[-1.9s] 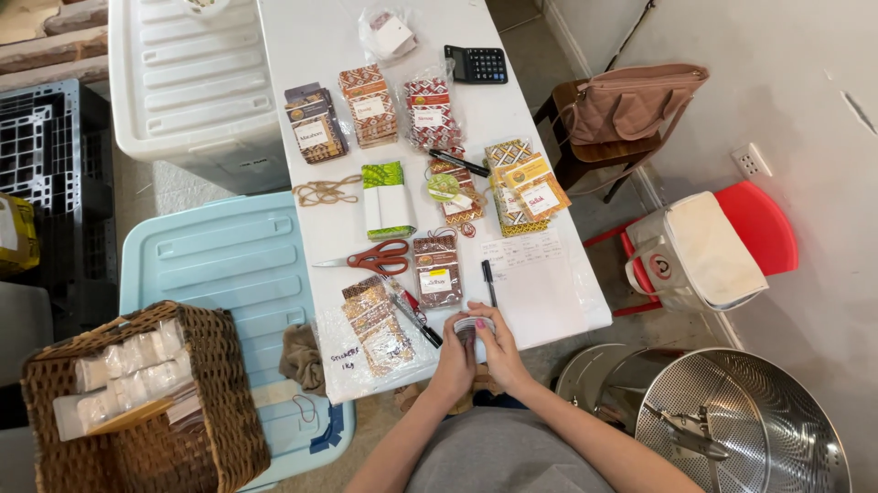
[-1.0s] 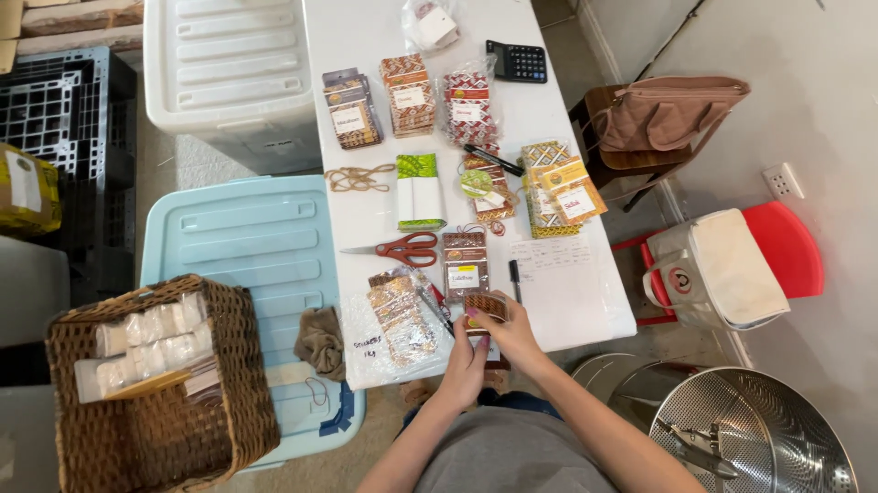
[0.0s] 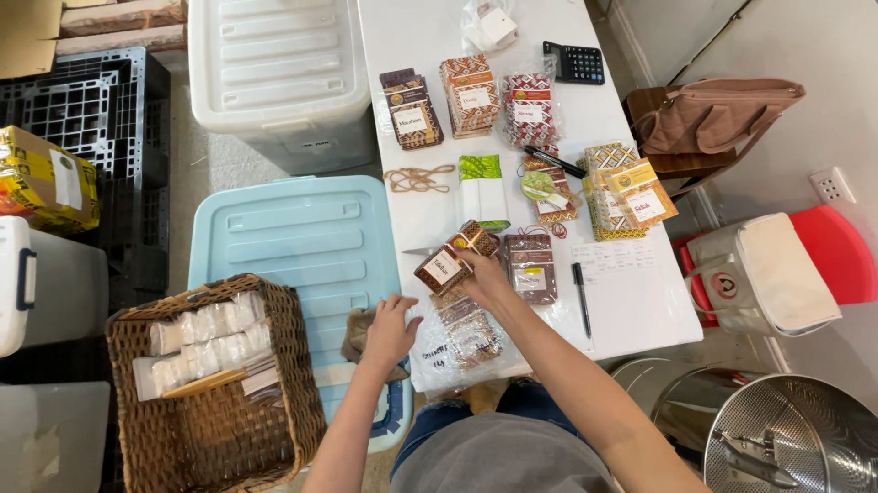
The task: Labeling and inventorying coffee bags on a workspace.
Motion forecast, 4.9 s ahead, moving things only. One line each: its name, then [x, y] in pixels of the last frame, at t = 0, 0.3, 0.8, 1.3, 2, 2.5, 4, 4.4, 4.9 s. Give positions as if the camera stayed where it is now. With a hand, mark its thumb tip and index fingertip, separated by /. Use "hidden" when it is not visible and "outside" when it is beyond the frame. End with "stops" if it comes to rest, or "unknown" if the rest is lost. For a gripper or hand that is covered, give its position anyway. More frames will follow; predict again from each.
stack of dark brown labels: [454, 259] [436, 265] [429, 279] [433, 290] [433, 304] [424, 318] [435, 374] [426, 369] [434, 360]
stack of orange patterned labels: [466, 329] [466, 329] [466, 329] [466, 329] [466, 329] [466, 329] [471, 335] [463, 329] [472, 235]
clear plastic bag marked Stickers 1kg: [432, 352] [434, 361] [436, 359] [437, 365] [438, 371] [442, 372] [436, 382] [427, 377] [432, 364]
left hand: [418, 319]/[415, 305] [420, 329]/[416, 326] [421, 334]/[425, 334] [421, 333]/[421, 333] [419, 335]/[420, 323] [427, 341]/[427, 341] [405, 333]/[418, 328] [395, 328]/[407, 324] [436, 301]/[428, 278]
right hand: [442, 247]/[460, 240] [432, 259]/[440, 251] [426, 282]/[429, 268] [432, 297]/[431, 273] [433, 308]/[428, 289] [419, 310]/[412, 274] [458, 308]/[433, 282] [452, 306]/[439, 290] [492, 220]/[488, 210]

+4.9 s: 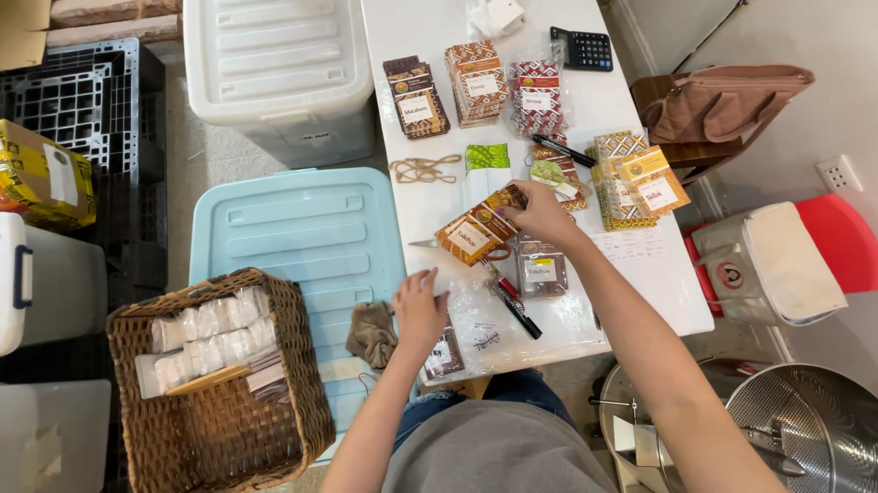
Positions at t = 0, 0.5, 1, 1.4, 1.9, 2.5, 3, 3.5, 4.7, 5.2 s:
stack of orange patterned labels: [481, 226] [498, 226] [484, 233] [488, 243] [489, 247] [487, 250] [480, 268] [481, 285] [482, 321] [482, 321]
left hand: [445, 294]/[436, 271] [464, 294]/[459, 298] [461, 290]/[459, 291] [455, 291]/[449, 289] [453, 295]/[456, 291] [454, 294]/[458, 279] [452, 290]/[455, 273] [449, 289]/[450, 268] [443, 290]/[444, 276] [469, 375]/[478, 357]
right hand: [502, 210]/[498, 200] [518, 212]/[517, 203] [500, 216]/[498, 208] [490, 223]/[481, 219] [488, 224]/[481, 222] [484, 229]/[478, 224] [470, 245]/[458, 237] [469, 252]/[462, 244] [528, 326]/[529, 324] [511, 331]/[523, 323]

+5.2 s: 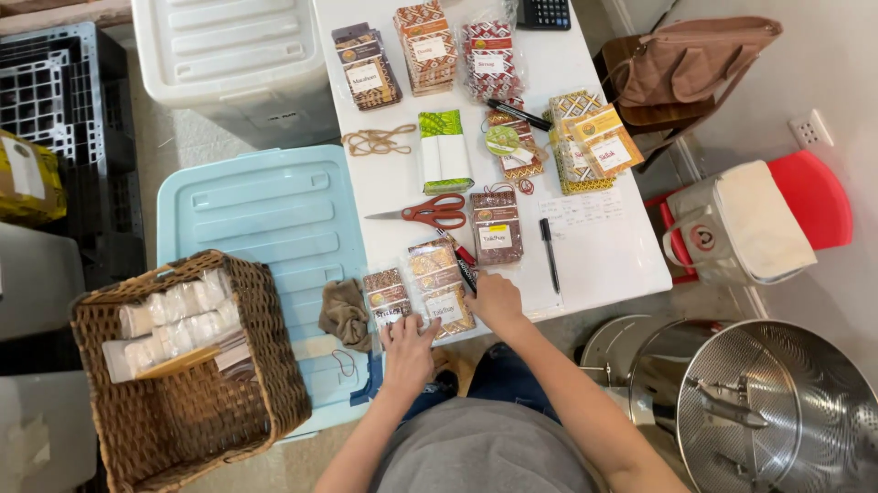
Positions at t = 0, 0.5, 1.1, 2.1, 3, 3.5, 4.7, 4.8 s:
slim black pen: [549, 255] [547, 249] [647, 268] [600, 242] stops
left hand: [428, 341]/[437, 324] [485, 350]/[492, 323] [582, 293]/[578, 267] [583, 287]/[576, 265] stops
right hand: [469, 297]/[482, 289] [542, 267]/[561, 279] [630, 241]/[625, 259] [571, 220]/[583, 243] [570, 222]/[584, 245] [575, 221]/[587, 244] stops

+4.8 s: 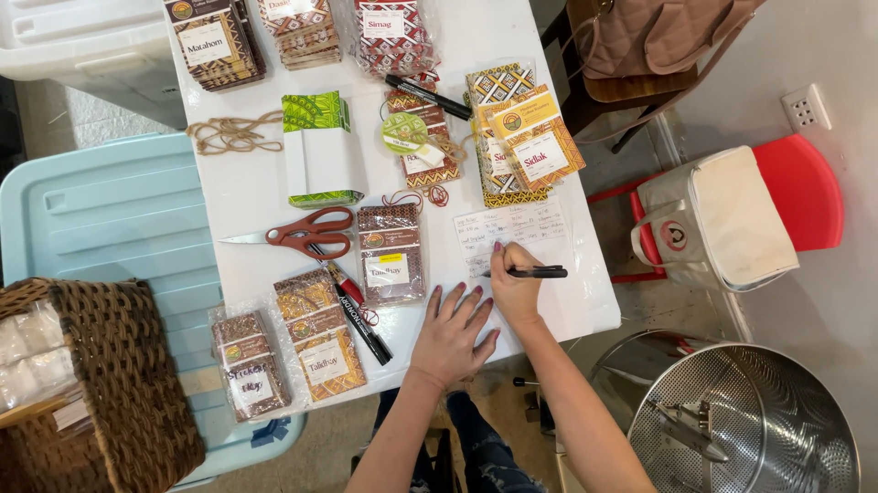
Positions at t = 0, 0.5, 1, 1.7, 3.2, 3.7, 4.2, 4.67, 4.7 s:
slim black pen: [527, 273] [529, 272] [539, 271] [530, 284] [528, 281] [527, 280] [549, 277] [526, 285] [525, 285]
right hand: [500, 245]/[511, 276] [503, 243]/[512, 274] [504, 237]/[511, 264] [495, 250]/[502, 283] [503, 248]/[492, 276] [504, 247]/[494, 277] [535, 237]/[525, 265] [488, 254]/[504, 285] [485, 255]/[502, 285]

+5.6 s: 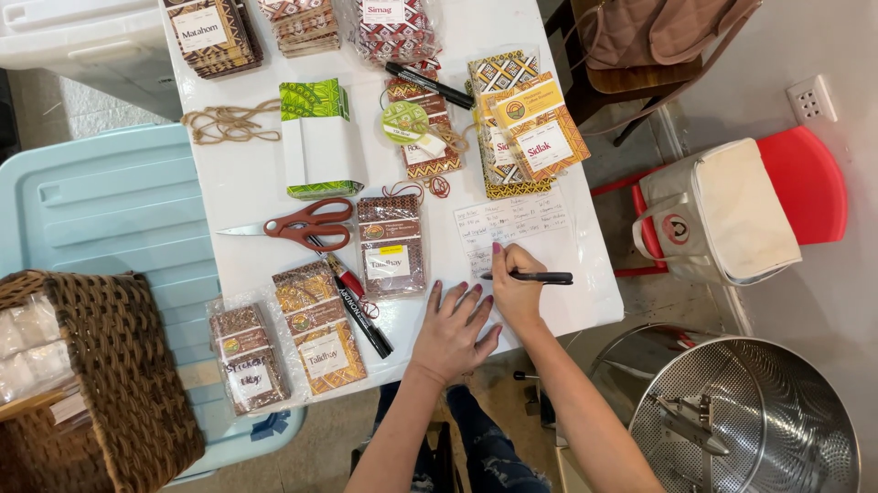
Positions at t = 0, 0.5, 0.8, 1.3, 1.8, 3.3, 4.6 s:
right hand: [498, 245]/[509, 279] [499, 243]/[511, 278] [507, 241]/[514, 279] [508, 243]/[514, 279] [509, 242]/[515, 279] [512, 245]/[505, 270] [522, 242]/[505, 277]

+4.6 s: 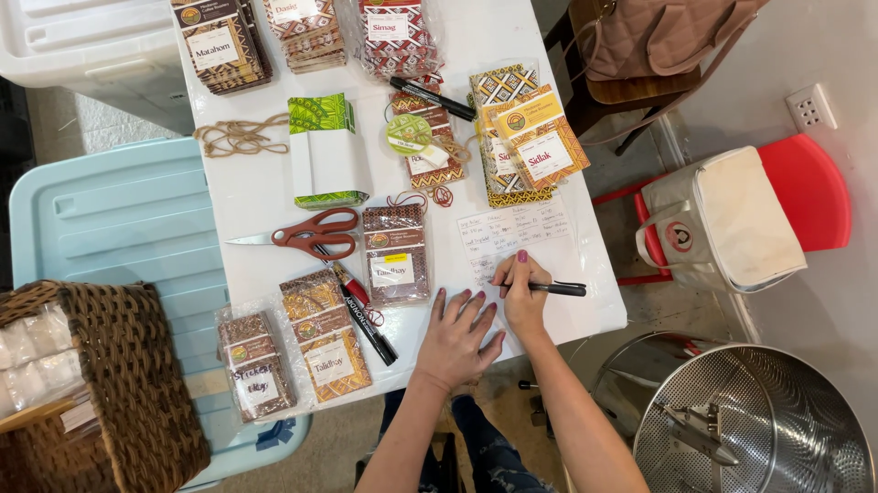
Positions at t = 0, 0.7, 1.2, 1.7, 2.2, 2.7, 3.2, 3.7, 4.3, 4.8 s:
right hand: [524, 249]/[508, 284] [524, 250]/[507, 286] [524, 250]/[508, 285] [524, 250]/[508, 286] [526, 250]/[508, 286] [538, 250]/[512, 276] [518, 249]/[517, 282] [505, 251]/[513, 285] [509, 251]/[516, 285] [522, 246]/[527, 281]

